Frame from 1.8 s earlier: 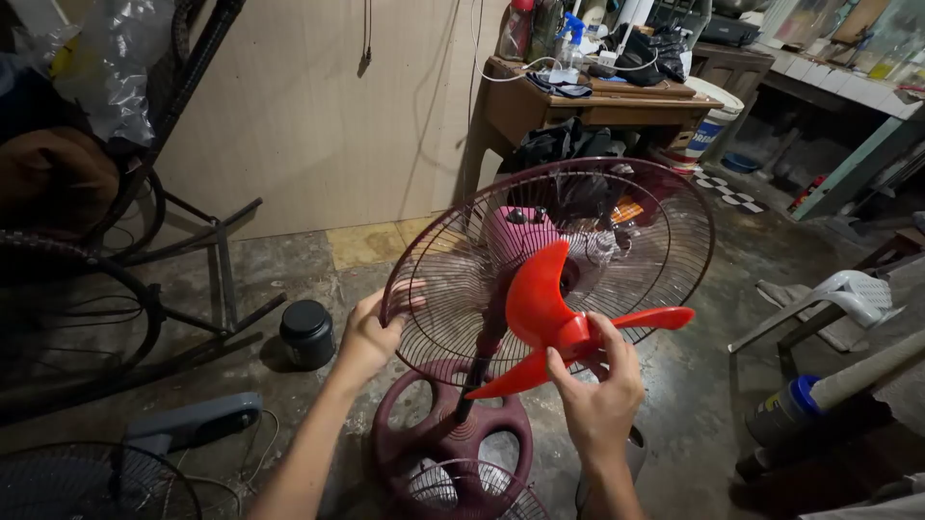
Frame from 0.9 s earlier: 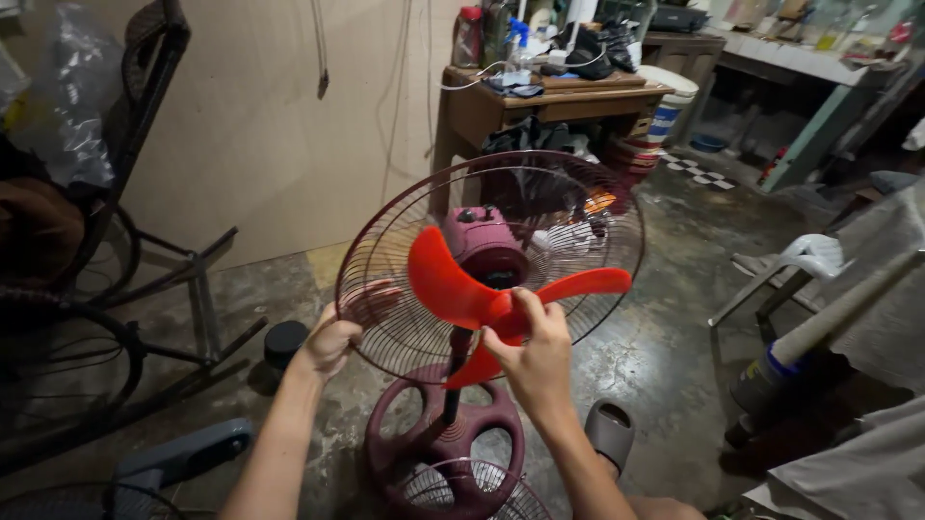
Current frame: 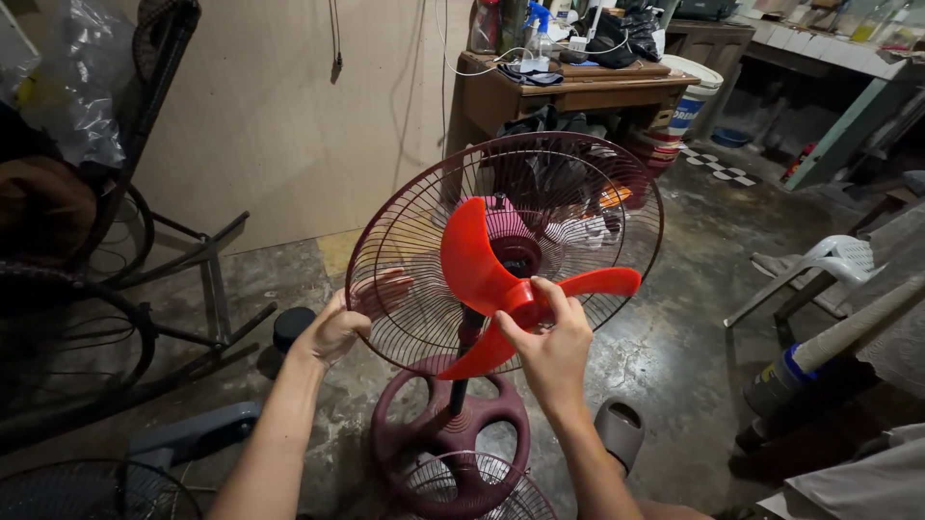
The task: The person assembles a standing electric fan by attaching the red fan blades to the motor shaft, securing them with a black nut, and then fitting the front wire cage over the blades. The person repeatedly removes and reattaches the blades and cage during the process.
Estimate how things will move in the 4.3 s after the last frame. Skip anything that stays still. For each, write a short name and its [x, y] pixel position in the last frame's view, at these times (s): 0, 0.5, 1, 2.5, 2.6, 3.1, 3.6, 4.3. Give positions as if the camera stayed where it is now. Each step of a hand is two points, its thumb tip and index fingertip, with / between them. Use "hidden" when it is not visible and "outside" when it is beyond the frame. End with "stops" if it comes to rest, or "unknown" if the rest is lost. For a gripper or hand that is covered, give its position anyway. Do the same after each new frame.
red three-blade fan propeller: [522, 300] [524, 306] [524, 301] [508, 306] [508, 313] [580, 402] [593, 406] [668, 415]
maroon standing fan with rear cage: [506, 256] [503, 259] [498, 260] [495, 266] [496, 267] [511, 266] [502, 277] [503, 270]
left hand: [364, 326]/[400, 272] [365, 327]/[399, 271] [366, 333]/[393, 276] [363, 329]/[393, 272] [363, 330]/[395, 271] [351, 293]/[336, 263] [515, 311]/[506, 326] [517, 311]/[506, 316]
right hand: [503, 315]/[534, 281] [503, 314]/[537, 287] [504, 307]/[538, 283] [496, 326]/[517, 281] [494, 333]/[517, 288] [573, 420]/[611, 360] [643, 433]/[619, 398] [708, 382]/[651, 356]

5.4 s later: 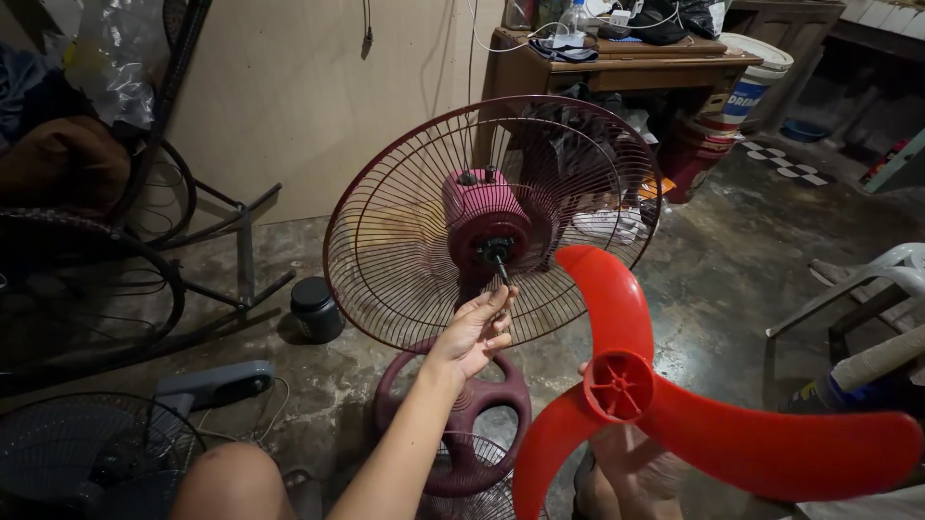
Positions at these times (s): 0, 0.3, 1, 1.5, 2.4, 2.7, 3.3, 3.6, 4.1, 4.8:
red three-blade fan propeller: [619, 386] [611, 381] [645, 401] [603, 352] [528, 293] stops
left hand: [499, 290]/[512, 293] [499, 291]/[511, 295] [498, 290]/[510, 294] [502, 282]/[510, 285] [506, 284]/[532, 284] [500, 280]/[529, 278] [489, 276]/[523, 272] [487, 282]/[519, 278] [493, 278]/[527, 278] [352, 285]/[306, 260]
right hand: [658, 344]/[616, 315] [661, 390]/[631, 371] [646, 392]/[619, 374] [639, 343]/[617, 326] [517, 312]/[549, 278] [502, 308]/[544, 281] [503, 311]/[545, 274] stops

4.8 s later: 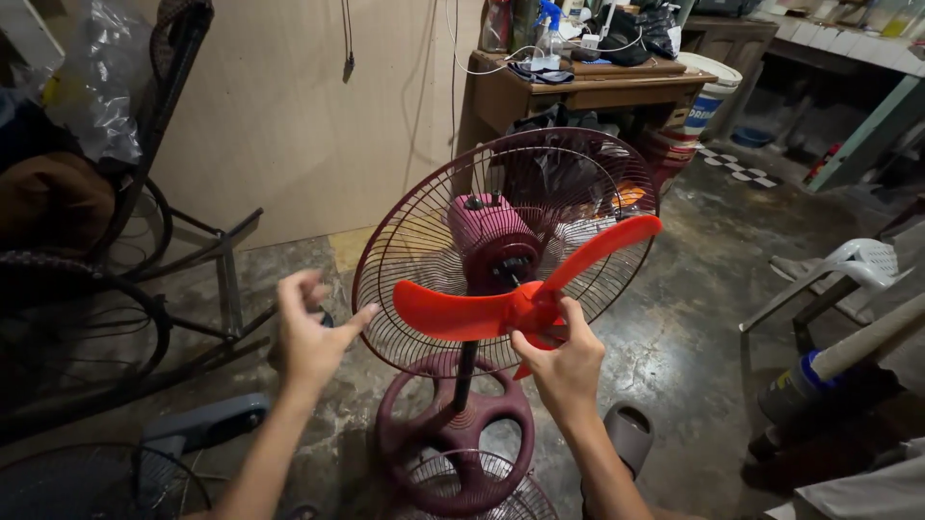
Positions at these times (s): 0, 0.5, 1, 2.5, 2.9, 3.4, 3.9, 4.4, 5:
red three-blade fan propeller: [533, 308] [525, 305] [522, 304] [516, 308] stops
left hand: [371, 311]/[326, 290] [372, 323]/[393, 286] [373, 321]/[378, 279] [361, 319]/[396, 257] [359, 312]/[392, 254] [357, 320]/[392, 260] [366, 315]/[388, 262] [328, 286]/[321, 255] [450, 411]/[463, 410]
right hand: [518, 332]/[550, 293] [507, 326]/[538, 289] [505, 324]/[531, 291] [497, 331]/[530, 288] [493, 327]/[525, 297] [486, 319]/[519, 294] [485, 316]/[523, 291] [539, 423]/[537, 430] outside

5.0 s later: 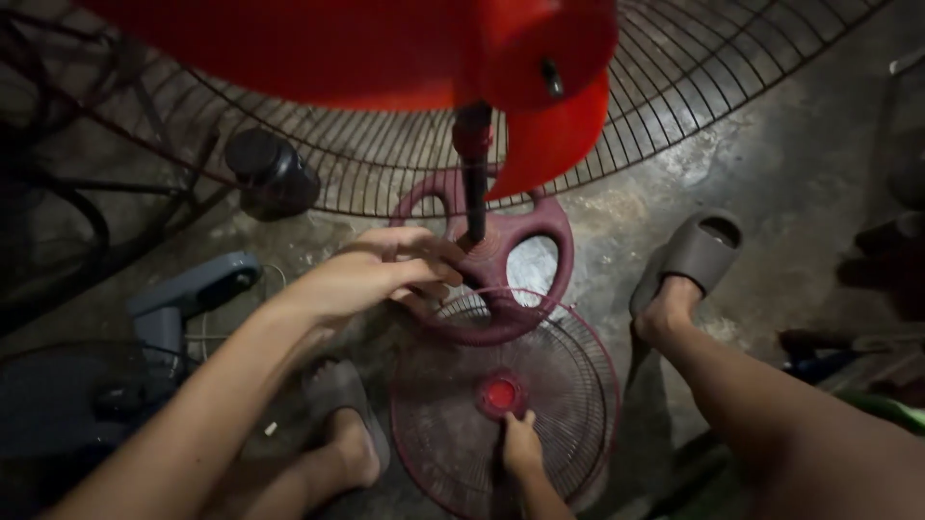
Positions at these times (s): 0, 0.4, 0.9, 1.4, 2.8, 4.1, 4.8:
red three-blade fan propeller: [532, 51] [532, 51] [532, 51] [532, 51] [532, 51] [532, 51] [588, 5]
black blade nut: [517, 412] [479, 361] hidden hidden hidden hidden hidden
left hand: [439, 272]/[463, 262] [442, 258]/[464, 254] [426, 225]/[449, 199] [398, 178]/[406, 144] [405, 188]/[398, 94] [322, 134]/outside [322, 137]/outside
right hand: [512, 432]/[506, 414] [488, 347]/[479, 342] [560, 211]/[518, 214] [676, 147]/[613, 127] [765, 126]/[724, 124] [565, 116]/[632, 56] [593, 89]/[679, 42]

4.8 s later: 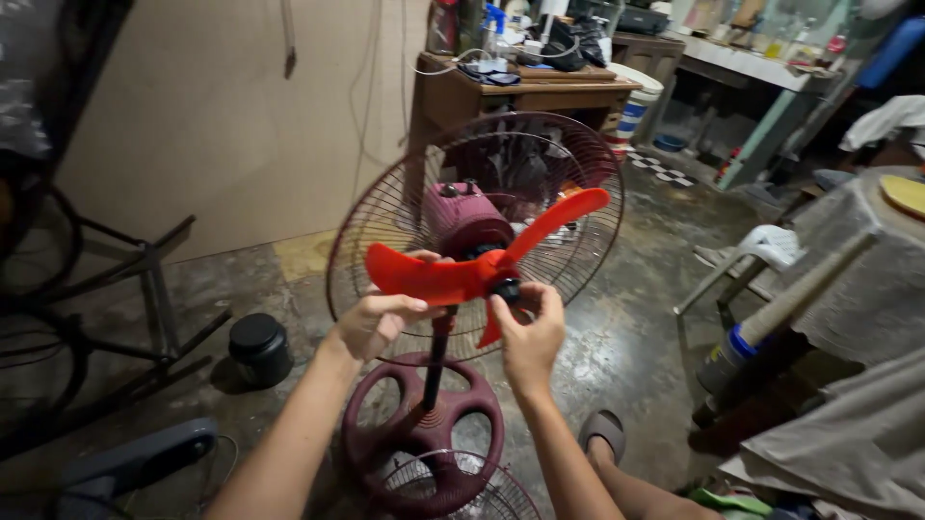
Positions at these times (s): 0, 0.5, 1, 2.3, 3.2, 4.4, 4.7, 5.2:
left hand: [420, 303]/[436, 256] [432, 292]/[435, 267] [431, 293]/[436, 273] [395, 317]/[367, 277] [444, 284]/[457, 248] [439, 286]/[453, 249] stops
right hand: [497, 296]/[520, 285] [498, 311]/[512, 284] [497, 312]/[507, 289] [496, 319]/[496, 291] [514, 286]/[509, 338] [508, 285]/[510, 309] [501, 312]/[517, 287] [498, 302]/[514, 296]

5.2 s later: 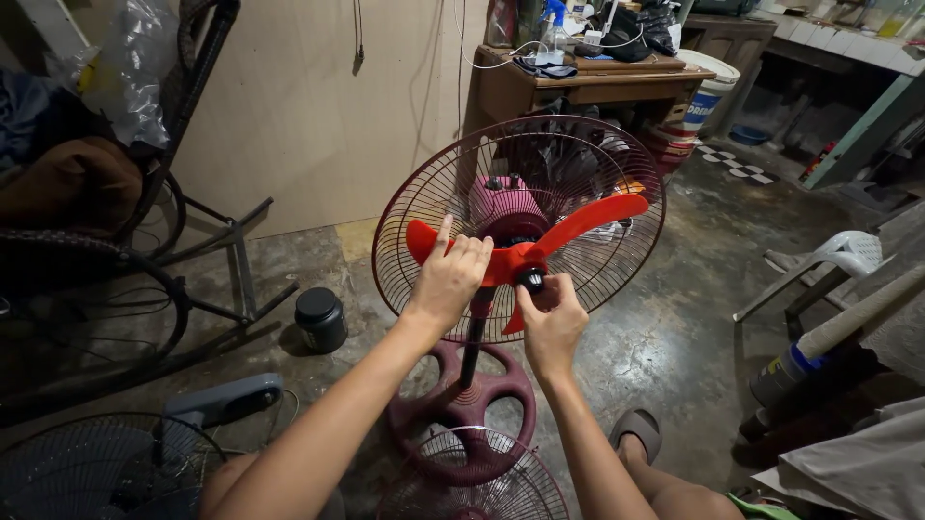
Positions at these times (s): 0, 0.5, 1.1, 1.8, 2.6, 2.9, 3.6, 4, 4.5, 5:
left hand: [467, 266]/[485, 233] [470, 266]/[486, 232] [474, 268]/[487, 234] [470, 270]/[488, 236] [471, 269]/[487, 237] [471, 270]/[486, 238] [467, 271]/[487, 236] [465, 272]/[486, 235] [461, 277]/[486, 234] [452, 266]/[433, 212]
right hand: [521, 284]/[536, 281] [527, 295]/[534, 277] [548, 284]/[521, 297] [530, 277]/[537, 289] [523, 289]/[539, 280] [529, 293]/[543, 280] [523, 283]/[546, 277] [524, 279]/[553, 274] [537, 273]/[554, 282] [546, 261]/[533, 288]

